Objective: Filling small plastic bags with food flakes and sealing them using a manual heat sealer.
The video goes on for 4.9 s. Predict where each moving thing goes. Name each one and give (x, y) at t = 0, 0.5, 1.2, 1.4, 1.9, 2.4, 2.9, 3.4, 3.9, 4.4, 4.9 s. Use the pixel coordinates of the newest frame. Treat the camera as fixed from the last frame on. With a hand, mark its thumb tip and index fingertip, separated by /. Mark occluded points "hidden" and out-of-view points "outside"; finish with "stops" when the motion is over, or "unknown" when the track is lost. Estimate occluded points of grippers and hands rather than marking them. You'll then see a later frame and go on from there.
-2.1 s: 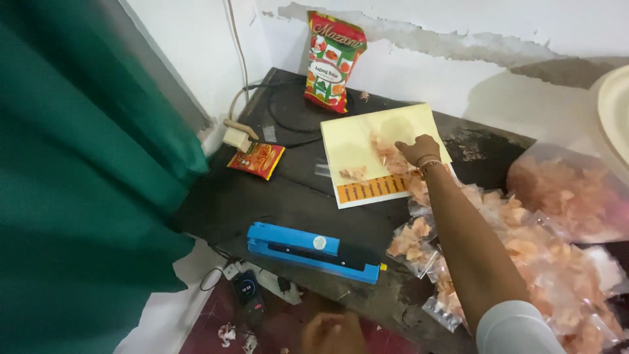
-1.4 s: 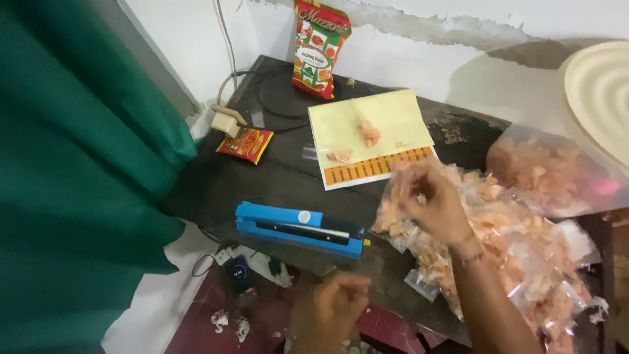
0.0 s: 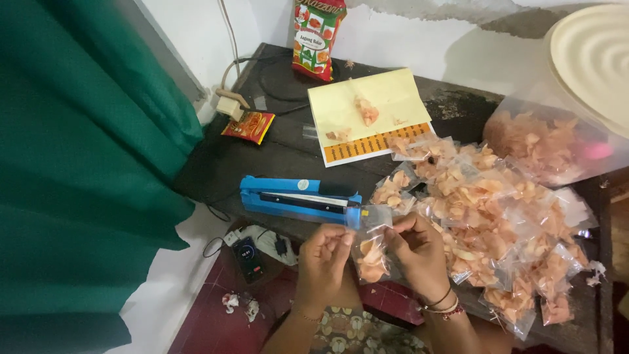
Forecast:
small clear bag of flakes: (371, 252) (359, 244) (344, 238) (343, 253) (336, 252) (327, 246) (323, 245) (317, 235) (307, 214) stops
left hand: (350, 241)/(352, 234) (343, 243)/(342, 231) (325, 246)/(328, 239) (322, 246)/(327, 242) (323, 242)/(313, 221) (329, 256)/(323, 233) (321, 249)/(322, 237) (315, 233)/(316, 232) (304, 205)/(304, 212) stops
right hand: (388, 236)/(394, 234) (378, 245)/(377, 227) (368, 250)/(362, 241) (367, 252)/(364, 244) (352, 236)/(357, 230) (344, 231)/(356, 228) (340, 235)/(352, 230) (336, 224)/(347, 220) (361, 211)/(364, 202) (356, 203)/(342, 178) (367, 211)/(349, 191)

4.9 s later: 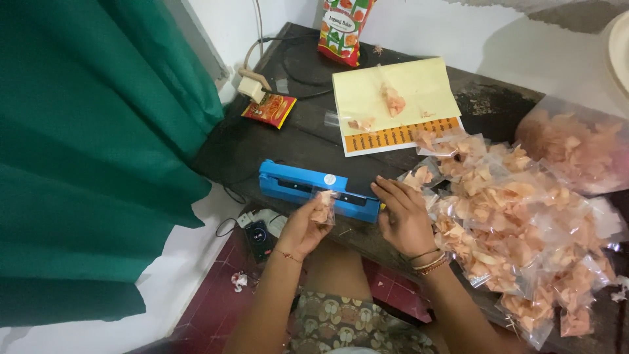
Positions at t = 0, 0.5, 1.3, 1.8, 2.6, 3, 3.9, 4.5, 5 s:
small clear bag of flakes: (324, 206) (320, 208) (321, 210) (319, 209) (321, 207) (318, 206) (320, 207) (324, 212) (372, 247)
left hand: (322, 194)/(322, 202) (318, 193)/(319, 200) (308, 211)/(325, 219) (317, 211)/(326, 216) (320, 206)/(322, 214) (320, 208)/(322, 212) (317, 209)/(322, 212) (319, 223)/(325, 216) (356, 262)/(357, 239)
right hand: (387, 207)/(371, 185) (386, 211)/(370, 191) (388, 208)/(370, 195) (386, 205)/(370, 194) (387, 199)/(371, 192) (376, 212)/(367, 186) (407, 236)/(411, 218) (398, 242)/(399, 226) (402, 247)/(400, 241)

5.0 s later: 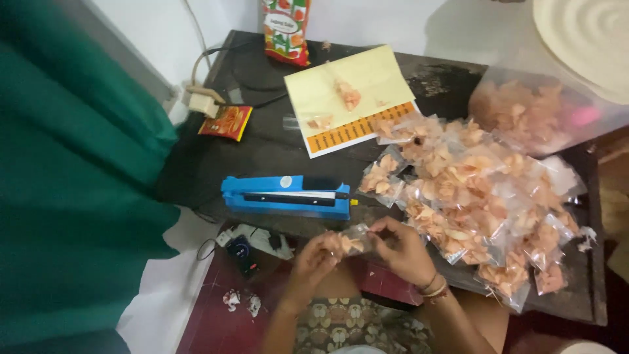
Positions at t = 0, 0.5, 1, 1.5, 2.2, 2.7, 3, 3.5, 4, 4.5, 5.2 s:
small clear bag of flakes: (346, 243) (486, 151) hidden hidden hidden hidden hidden hidden hidden hidden hidden
small clear bag of flakes: (347, 93) (347, 93) (347, 93) (339, 83) (382, 243) (368, 255) (363, 254) (352, 255) (350, 252) (344, 240) (337, 261)
left hand: (333, 261)/(332, 238) (325, 259)/(329, 247) (313, 244)/(301, 234) (368, 262)/(364, 258) (368, 243)/(368, 225) (357, 254)/(360, 248) (347, 251)/(350, 246) (341, 252)/(336, 240) (336, 254)/(333, 240) (330, 250)/(331, 243) (322, 252)/(317, 228)
right hand: (373, 239)/(371, 233) (472, 156)/(490, 134) (351, 107)/(344, 88) (338, 93)/(339, 75) (391, 229)/(384, 215) (384, 243)/(384, 238) (388, 240)/(388, 237) (375, 245)/(374, 237) (373, 250)/(367, 234) (370, 253)/(364, 242) (359, 244)/(362, 229)

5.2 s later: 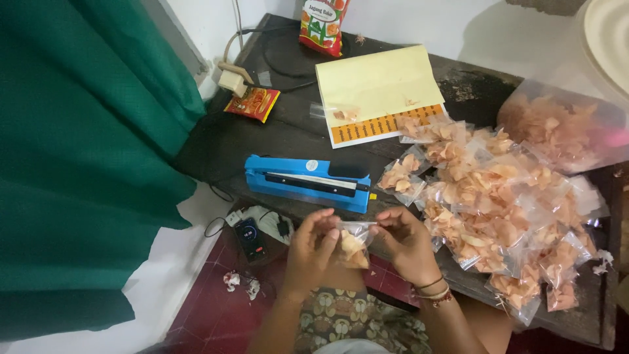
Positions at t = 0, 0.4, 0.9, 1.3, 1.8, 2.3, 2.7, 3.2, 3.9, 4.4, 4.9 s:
small clear bag of flakes: (353, 245) (342, 240) (339, 238) (332, 227) (325, 217) (315, 206) (315, 200) stops
left hand: (337, 236)/(334, 213) (345, 247)/(343, 228) (340, 246)/(343, 227) (335, 225)/(331, 226) (325, 215)/(325, 213) (316, 200)/(314, 203) (317, 192)/(314, 199) (316, 188)/(316, 195) (312, 190)/(311, 196) (302, 195)/(308, 200) (330, 220)/(329, 213)
right hand: (373, 233)/(377, 219) (362, 230)/(368, 218) (359, 227)/(367, 219) (349, 212)/(360, 208) (341, 204)/(352, 199) (356, 199)/(364, 188) (366, 189)/(367, 158) (371, 199)/(358, 171) (375, 206)/(359, 179) (371, 207)/(361, 181) (371, 201)/(361, 180)

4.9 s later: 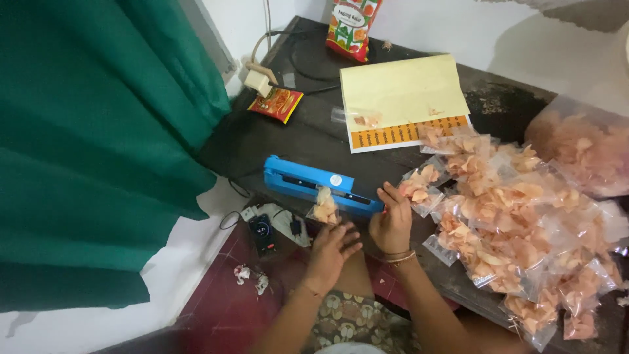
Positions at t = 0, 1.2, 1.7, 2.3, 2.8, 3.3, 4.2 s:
small clear bag of flakes: (325, 206) (324, 208) (325, 207) (324, 208) (325, 213) (369, 242) hidden
left hand: (341, 227)/(341, 220) (321, 202)/(328, 204) (322, 207)/(326, 208) (319, 205)/(327, 206) (321, 215)/(325, 213) (364, 261)/(364, 234) (345, 266)/(348, 244)
right hand: (384, 211)/(376, 189) (387, 206)/(372, 194) (386, 209)/(371, 184) (415, 226)/(421, 203) (407, 228)/(408, 213) (388, 239)/(385, 231) (374, 141)/(366, 134)

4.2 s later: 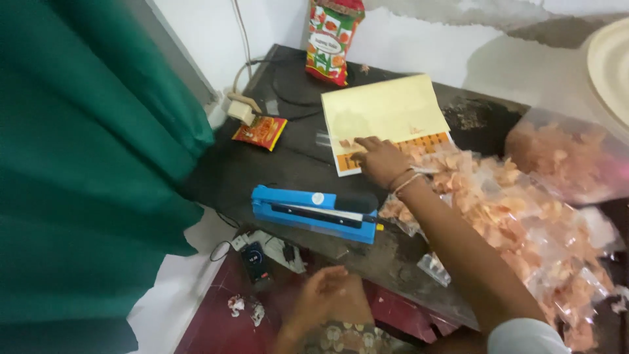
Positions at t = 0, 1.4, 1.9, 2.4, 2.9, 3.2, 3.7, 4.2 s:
small clear bag with few flakes: (346, 144) (392, 269) (387, 275) (379, 276) (380, 277) (379, 269) stops
left hand: (341, 293)/(342, 270) (385, 267)/(383, 261) (370, 269)/(375, 265) (367, 274)/(358, 251) (366, 278)/(365, 255) (362, 272)/(363, 260) (364, 277)/(361, 266) (360, 274)/(360, 263)
right hand: (362, 164)/(353, 157) (403, 272)/(405, 253) (406, 266)/(409, 266) (397, 270)/(406, 261) (396, 277)/(394, 258) (397, 281)/(393, 262) (395, 275)/(394, 264) (395, 282)/(390, 264)

